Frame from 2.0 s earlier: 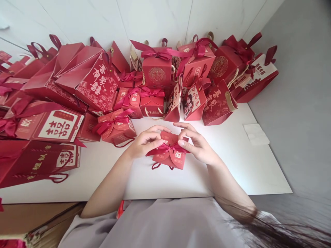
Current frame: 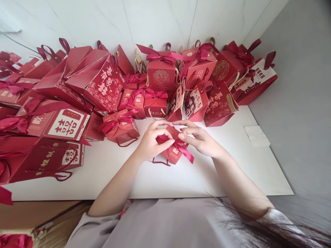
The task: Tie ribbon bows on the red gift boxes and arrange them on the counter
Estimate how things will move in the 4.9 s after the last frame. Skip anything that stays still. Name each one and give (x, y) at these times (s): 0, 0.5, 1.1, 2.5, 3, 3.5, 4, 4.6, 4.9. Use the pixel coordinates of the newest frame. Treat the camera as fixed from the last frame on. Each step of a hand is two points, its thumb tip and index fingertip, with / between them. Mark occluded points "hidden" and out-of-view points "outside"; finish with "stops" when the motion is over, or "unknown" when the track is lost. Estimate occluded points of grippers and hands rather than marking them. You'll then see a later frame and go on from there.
red gift box with white double-happiness panel and bow: (171, 145) (173, 145) (172, 146) (166, 143) (169, 146) (165, 79) (175, 84) (185, 88) (187, 88)
left hand: (173, 141)/(172, 141) (166, 137)/(164, 130) (161, 156)/(154, 161) (142, 144)/(148, 136) (164, 163)/(162, 135) (143, 78)/(153, 80) (152, 79)/(164, 91) (159, 78)/(181, 80) (152, 74)/(169, 81)
right hand: (180, 136)/(184, 146) (185, 128)/(182, 132) (189, 150)/(189, 145) (189, 156)/(184, 156) (179, 168)/(182, 159) (192, 104)/(201, 54) (197, 99)/(195, 70) (220, 88)/(192, 76) (216, 83)/(196, 75)

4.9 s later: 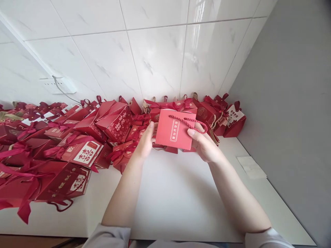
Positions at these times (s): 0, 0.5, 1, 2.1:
red gift box with white double-happiness panel and bow: (175, 129) (167, 124) (162, 124) (160, 140)
left hand: (153, 122)/(165, 123) (150, 121)/(170, 123) (160, 127)/(173, 123) (154, 161)/(148, 126)
right hand: (189, 128)/(181, 121) (181, 137)/(185, 111) (178, 136)/(182, 115) (198, 137)/(199, 115)

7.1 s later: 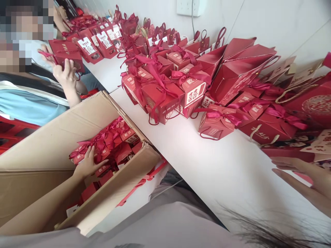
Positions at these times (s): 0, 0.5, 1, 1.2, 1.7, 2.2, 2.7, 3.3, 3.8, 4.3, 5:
red tapered gift box with printed card top: hidden hidden hidden (124, 150) (125, 150) (124, 152) (124, 151) (122, 153) (118, 152) (110, 138) (110, 160)
left hand: (107, 159)/(95, 145) (116, 155)/(114, 142) unknown

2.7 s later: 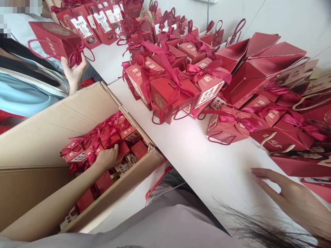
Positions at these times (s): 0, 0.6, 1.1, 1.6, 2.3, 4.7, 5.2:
small red gift box with white label and bow: (228, 126) (228, 126) (228, 126) (228, 126) (228, 126) (228, 126) (235, 118)
red tapered gift box with printed card top: (122, 149) (120, 151) (116, 151) (108, 136) (108, 162) hidden hidden
left hand: (124, 155)/(117, 149) (116, 154)/(130, 149) (109, 156)/(127, 148) (101, 132)/(101, 114) (107, 173)/(116, 152) unknown
right hand: (257, 181)/(253, 173) (258, 181)/(252, 173) (259, 182)/(252, 173) (255, 179)/(250, 171) (248, 173)/(244, 166) unknown

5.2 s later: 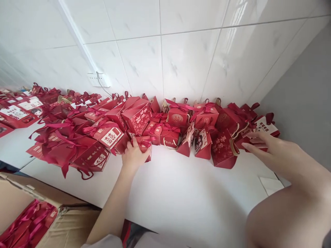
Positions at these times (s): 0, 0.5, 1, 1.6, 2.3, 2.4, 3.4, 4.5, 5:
small red gift box with white label and bow: (143, 148) (154, 139) (157, 120) stops
red gift box with gold round emblem and bow: (61, 154) (61, 154) (61, 154) (71, 152) (152, 159) (156, 160) (167, 164) (171, 160) (170, 167)
left hand: (150, 148)/(133, 137) (155, 132)/(146, 112) (153, 126)/(143, 111) (89, 153)/(60, 140) (150, 162)/(136, 148) (144, 160)/(136, 151) (153, 173)/(152, 170) (160, 160)/(161, 155) (163, 163)/(156, 167)
right hand: (243, 143)/(244, 139) (239, 144)/(238, 139) (241, 145)/(240, 139) (237, 147)/(237, 141) (192, 168)/(187, 159) (184, 172)/(179, 163) (173, 168)/(177, 174) (183, 167)/(188, 171) (190, 167)/(191, 172)

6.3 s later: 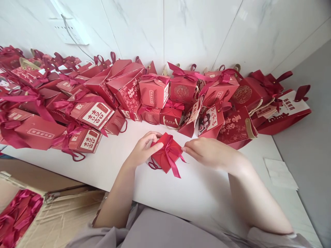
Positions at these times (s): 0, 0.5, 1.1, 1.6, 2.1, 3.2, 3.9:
red gift box with gold round emblem and bow: (167, 153) (166, 160) (165, 155) (166, 152) stops
left hand: (163, 145)/(154, 147) (168, 161)/(158, 156) (164, 151)/(152, 148) (167, 150)/(158, 144) (159, 142)/(156, 138) (152, 164)/(151, 174) (148, 160)/(145, 169)
right hand: (184, 149)/(196, 159) (176, 141)/(170, 142) (177, 151)/(180, 150) (179, 136)/(183, 144) (175, 152)/(180, 154) (174, 146)/(182, 154) (171, 147)/(179, 154)

